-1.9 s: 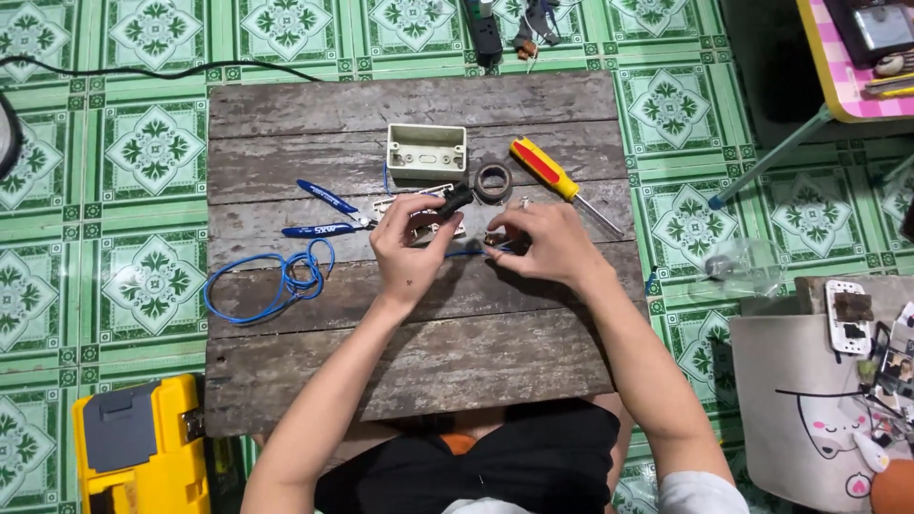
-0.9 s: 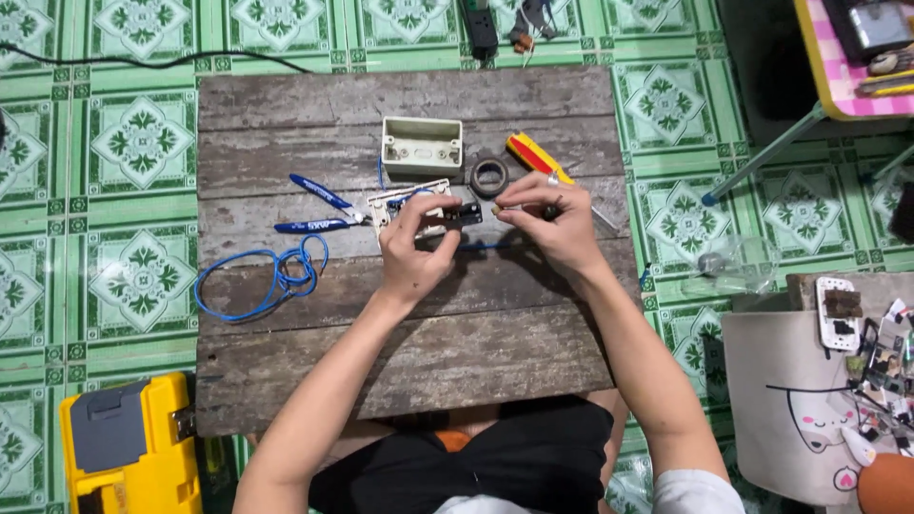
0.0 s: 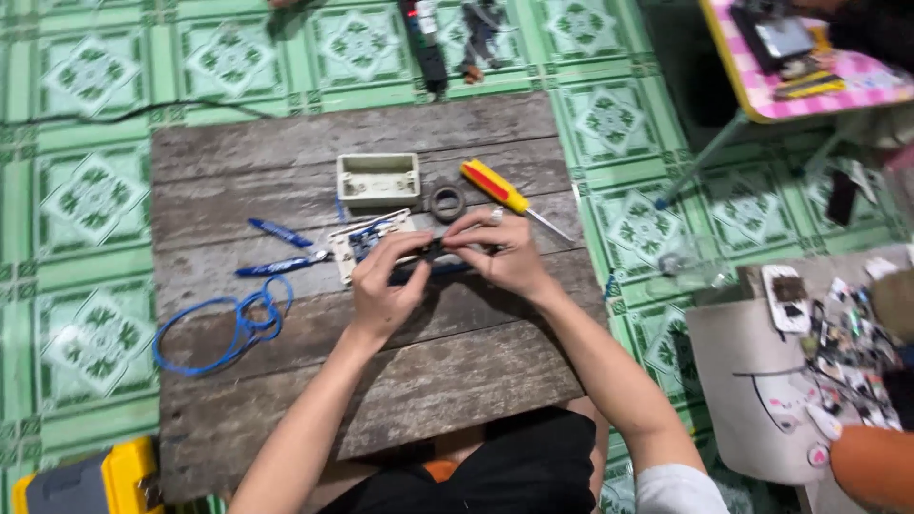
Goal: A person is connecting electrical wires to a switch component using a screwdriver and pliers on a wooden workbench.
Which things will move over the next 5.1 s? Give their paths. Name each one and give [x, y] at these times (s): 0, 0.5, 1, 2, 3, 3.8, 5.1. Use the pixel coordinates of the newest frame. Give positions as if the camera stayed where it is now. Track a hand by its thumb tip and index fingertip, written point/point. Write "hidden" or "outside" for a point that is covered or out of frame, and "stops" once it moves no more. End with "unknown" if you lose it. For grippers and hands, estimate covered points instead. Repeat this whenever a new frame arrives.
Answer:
small black switch module: [430, 250] [429, 245] [420, 235] [439, 245] [448, 235] [448, 231] [428, 238]
white switch plate with blue wires: [373, 243] [373, 243] [373, 243] [373, 243] [400, 236] [412, 240] [412, 237]
left hand: [425, 251]/[430, 239] [424, 249]/[420, 234] [415, 244]/[406, 235] [442, 259]/[425, 238] [407, 254]/[396, 219] [405, 244]/[414, 246] [408, 248]/[407, 248]
right hand: [447, 244]/[446, 247] [439, 259]/[443, 242] [445, 248]/[450, 231] [446, 246]/[441, 245] [453, 232]/[446, 227] [438, 241]/[447, 222] [428, 248]/[439, 223]

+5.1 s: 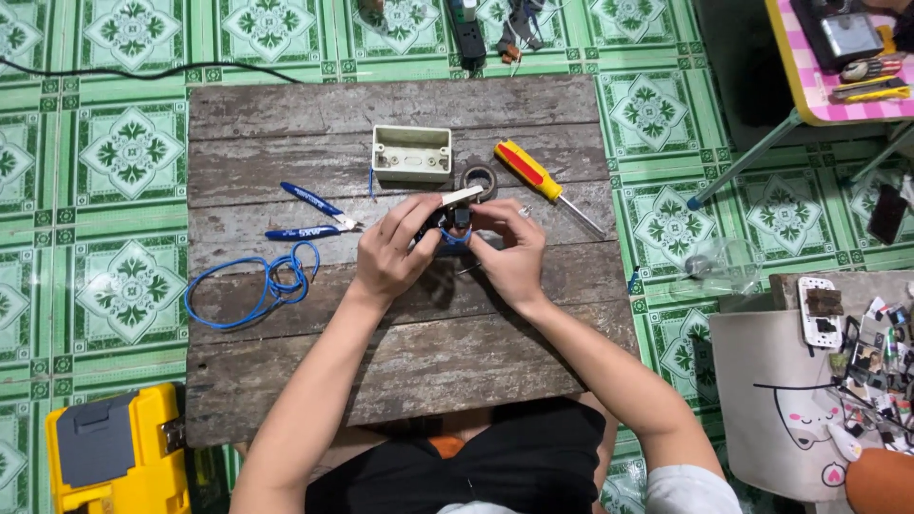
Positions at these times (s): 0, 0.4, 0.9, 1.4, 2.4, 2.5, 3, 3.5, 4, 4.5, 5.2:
small black switch module: [461, 217] [470, 216] [480, 212] [479, 218] [478, 228] [478, 228] hidden hidden hidden hidden hidden
white switch plate with blue wires: [447, 214] [454, 210] [449, 211] [442, 217] [430, 222] [432, 225] [433, 235] [434, 243] [432, 245] [434, 247] [444, 244]
left hand: [442, 225]/[441, 225] [446, 219]/[442, 219] [454, 224]/[428, 220] [446, 239]/[417, 206] [414, 206]/[427, 200] [416, 209]/[427, 200] [418, 218]/[441, 196] [421, 225]/[441, 197] [419, 226]/[441, 199] [419, 225]/[443, 207] [426, 224]/[443, 223]
right hand: [459, 228]/[474, 203] [468, 224]/[477, 207] [482, 221]/[491, 212] [491, 241]/[489, 225] [480, 275]/[487, 265] [481, 277]/[487, 269] [476, 235]/[475, 232] [467, 237]/[464, 235] [464, 233]/[462, 234] [459, 229]/[462, 233] [463, 228]/[469, 231]

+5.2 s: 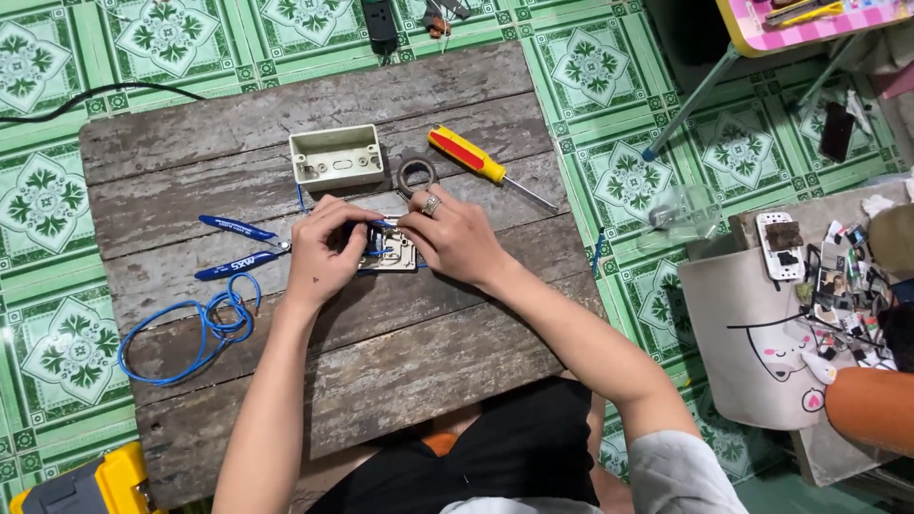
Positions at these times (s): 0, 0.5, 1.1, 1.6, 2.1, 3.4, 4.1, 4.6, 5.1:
white switch plate with blue wires: [381, 244] [380, 243] [380, 245] [379, 243] [366, 251] [366, 261] [372, 255] [372, 252] [370, 246]
left hand: [361, 225]/[378, 222] [361, 224]/[378, 221] [361, 225]/[378, 221] [359, 224]/[372, 222] [349, 229]/[362, 228] [346, 236]/[359, 238] [353, 229]/[369, 232] stops
right hand: [400, 223]/[408, 225] [399, 221]/[406, 225] [400, 221]/[408, 227] [404, 224]/[405, 225] [394, 231]/[394, 232] [399, 240]/[392, 246] [403, 243]/[405, 239] [401, 237]/[403, 238] [405, 232]/[401, 233]

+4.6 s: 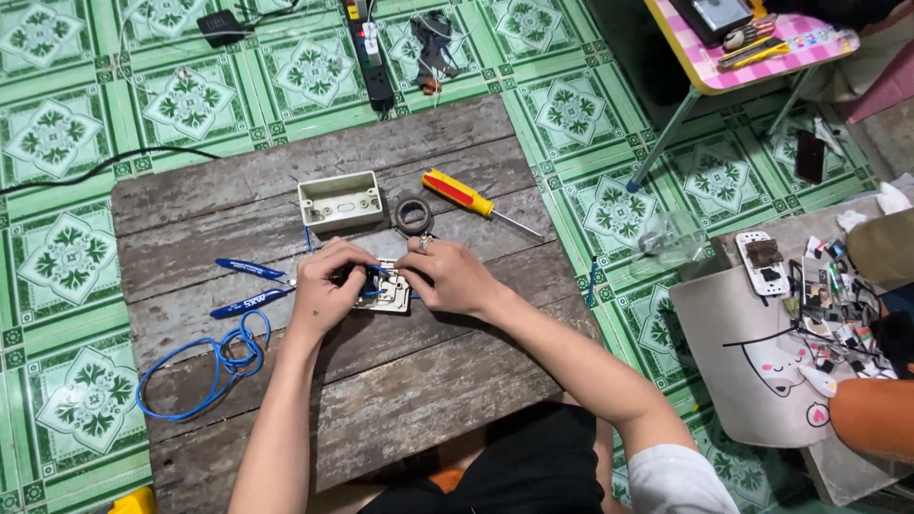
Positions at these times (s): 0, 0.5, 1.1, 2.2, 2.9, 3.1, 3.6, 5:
right hand: [403, 271]/[405, 271] [406, 266]/[403, 267] [400, 261]/[403, 264] [395, 259]/[399, 261] [398, 255]/[402, 259] [398, 256]/[401, 260] [394, 255]/[396, 259] [392, 256]/[394, 256]

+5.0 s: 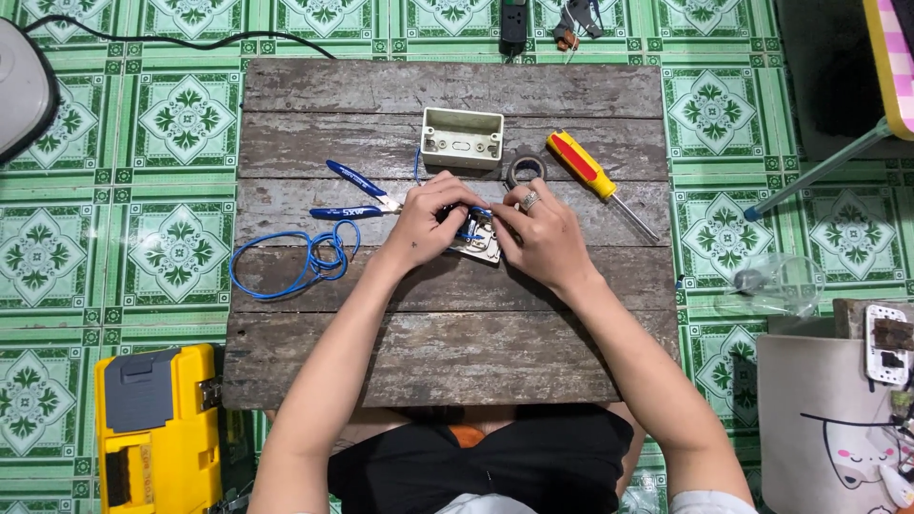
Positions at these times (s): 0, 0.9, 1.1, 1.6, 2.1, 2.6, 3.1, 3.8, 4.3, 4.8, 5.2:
small green-handled screwdriver: hidden [559, 205] [567, 211] [592, 223] [592, 223] [592, 223] [592, 223] [592, 223] [592, 223] [580, 220] [570, 217]
left hand: [464, 205]/[483, 209] [463, 208]/[480, 201] [460, 205]/[477, 196] [466, 214]/[473, 211] [467, 212]/[470, 211] [468, 216]/[473, 213] [467, 216]/[476, 211] [459, 213]/[468, 209] [461, 213]/[464, 211] [464, 211]/[474, 206] [476, 245]/[491, 194]
right hand: [493, 213]/[495, 213] [551, 199]/[553, 199] [558, 202]/[553, 193] [494, 209]/[492, 204] [481, 202]/[481, 204] [489, 208]/[486, 209] [482, 207]/[479, 211] [479, 210]/[475, 206] [481, 209]/[474, 213] [530, 211]/[522, 178] [569, 229]/[565, 212]

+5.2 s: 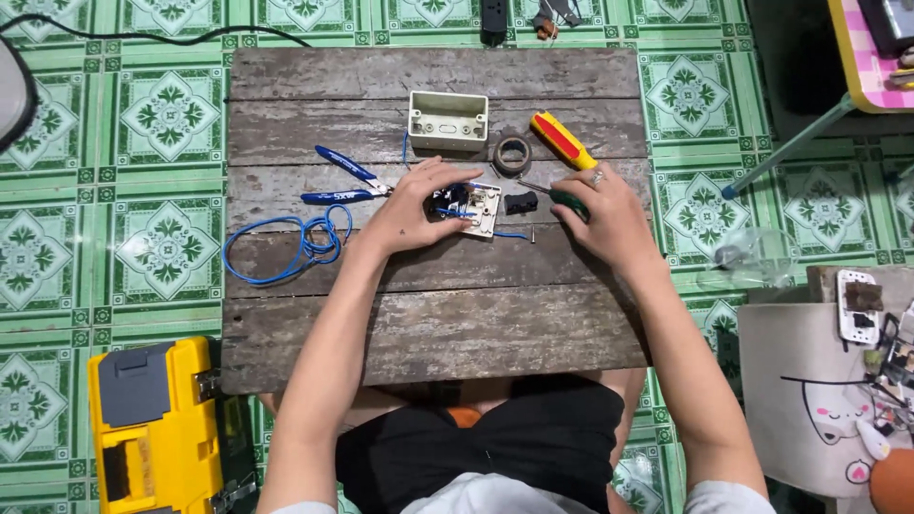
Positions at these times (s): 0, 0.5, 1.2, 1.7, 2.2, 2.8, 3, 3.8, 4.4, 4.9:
small green-handled screwdriver: [561, 197] [523, 201] [513, 201] [509, 203] [509, 204] [515, 208] [516, 206] [519, 208] [509, 211] [510, 211]
left hand: [470, 225]/[483, 173] [470, 224]/[485, 181] [469, 227]/[455, 196] stops
right hand: [561, 207]/[556, 190] [522, 205]/[512, 195] [503, 197]/[504, 196] [496, 195]/[497, 198] [499, 208]/[495, 195] [507, 203]/[499, 196] [505, 203]/[499, 197] [502, 208]/[505, 196] [496, 205]/[497, 203] [496, 208]/[495, 203]

